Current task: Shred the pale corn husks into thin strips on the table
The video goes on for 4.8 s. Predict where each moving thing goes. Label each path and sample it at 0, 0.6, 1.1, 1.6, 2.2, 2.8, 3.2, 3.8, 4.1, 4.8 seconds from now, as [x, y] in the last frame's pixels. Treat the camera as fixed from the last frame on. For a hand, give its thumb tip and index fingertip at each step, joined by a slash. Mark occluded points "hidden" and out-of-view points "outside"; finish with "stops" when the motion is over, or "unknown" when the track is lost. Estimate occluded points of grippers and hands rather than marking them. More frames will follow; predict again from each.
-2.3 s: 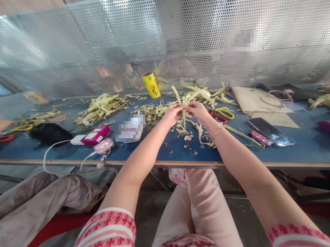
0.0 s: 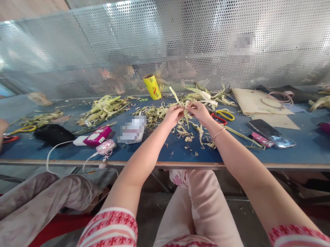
right hand: [183, 107]/[188, 108] [182, 107]/[188, 109] [183, 106]/[190, 111] [184, 109]/[186, 111] [184, 105]/[190, 107] [183, 109]/[187, 108] [184, 108]/[189, 108] [184, 108]/[188, 109] [184, 110]/[189, 110] [187, 116]/[188, 114]

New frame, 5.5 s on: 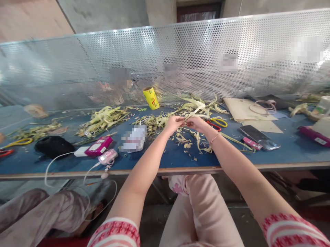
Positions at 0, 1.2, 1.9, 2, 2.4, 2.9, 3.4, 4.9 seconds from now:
bunch of pale corn husk strips: [187, 118] [190, 116] [190, 113] [190, 110] [167, 110] [173, 108] [166, 106] [143, 102]
left hand: [186, 122]/[187, 119] [185, 122]/[183, 120] [187, 124]/[185, 121] [186, 122]/[184, 120] [174, 113]/[172, 113] [177, 114]/[175, 115] [171, 111]/[170, 113] [150, 104]/[151, 107]
right hand: [184, 122]/[185, 120] [183, 120]/[186, 118] [183, 118]/[184, 117] [188, 112]/[190, 111] [190, 117]/[190, 118] [184, 135]/[180, 136] [182, 135]/[179, 135] [196, 112]/[196, 101]

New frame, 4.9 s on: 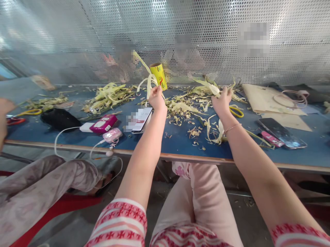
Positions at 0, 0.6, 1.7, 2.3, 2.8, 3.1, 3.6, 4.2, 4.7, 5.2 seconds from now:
bunch of pale corn husk strips: [151, 80] [157, 79] [157, 79] [152, 78] stops
broad pale corn husk leaf: hidden hidden hidden hidden hidden hidden hidden [192, 81] [203, 78] hidden
left hand: [158, 83]/[159, 87] [165, 83]/[165, 88] [164, 82]/[164, 87] [160, 84]/[160, 87] [158, 81]/[160, 85] [160, 81]/[162, 86] [162, 83]/[161, 87] [160, 84]/[160, 86] stops
right hand: [209, 97]/[212, 84] [188, 118]/[186, 114] [190, 118]/[188, 117] [174, 113]/[173, 111] [195, 97]/[197, 95] [214, 101]/[211, 104] [181, 112]/[176, 104] [198, 79]/[195, 80] [209, 75]/[206, 74] [189, 100]/[184, 97]

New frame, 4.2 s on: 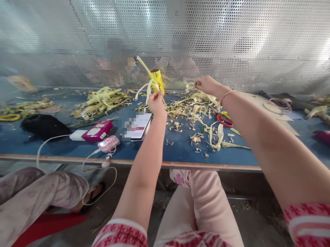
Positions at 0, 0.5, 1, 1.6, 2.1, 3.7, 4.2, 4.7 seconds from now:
broad pale corn husk leaf: [192, 87] [202, 85] hidden hidden [205, 97] [205, 97] hidden hidden
right hand: [198, 86]/[194, 87] [208, 83]/[205, 81] [189, 105]/[184, 103] unknown

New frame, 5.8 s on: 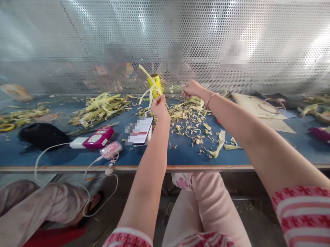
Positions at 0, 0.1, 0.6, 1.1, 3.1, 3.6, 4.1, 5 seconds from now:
bunch of pale corn husk strips: [153, 88] [154, 87] [155, 86] [157, 86] [156, 93] [156, 92] [159, 92] [163, 90]
scissors with red and yellow handles: [219, 121] [219, 121] [219, 121] [219, 121] [219, 121] [219, 121] [225, 119] [234, 104]
left hand: [163, 95]/[164, 96] [163, 95]/[164, 96] [164, 94]/[165, 96] [165, 92]/[166, 96] [164, 99]/[164, 101] [164, 98]/[165, 100] [167, 99]/[167, 101] [172, 97]/[170, 101]
right hand: [183, 89]/[183, 95] [180, 93]/[183, 100] [201, 108]/[200, 108] [211, 167]/[202, 151] [228, 130]/[226, 131] [236, 117]/[230, 117] [226, 121]/[225, 118] [233, 111]/[236, 104]

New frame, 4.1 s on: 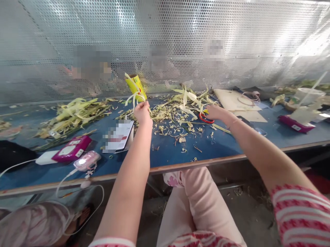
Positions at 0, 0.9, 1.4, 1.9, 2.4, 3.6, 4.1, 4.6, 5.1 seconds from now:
bunch of pale corn husk strips: [137, 94] [141, 92] [134, 93] [140, 93] [185, 106] [191, 107] stops
scissors with red and yellow handles: [206, 116] [212, 101] [208, 104] [206, 117] [211, 117] stops
left hand: [147, 101]/[147, 103] [152, 99]/[150, 103] [144, 98]/[144, 101] [151, 100]/[150, 101] [186, 112]/[186, 114] unknown
right hand: [207, 117]/[207, 115] [213, 107]/[215, 101] [208, 110]/[210, 103] [201, 112]/[199, 111] [181, 118]/[179, 119] [183, 112]/[183, 118] [183, 113]/[183, 119] stops

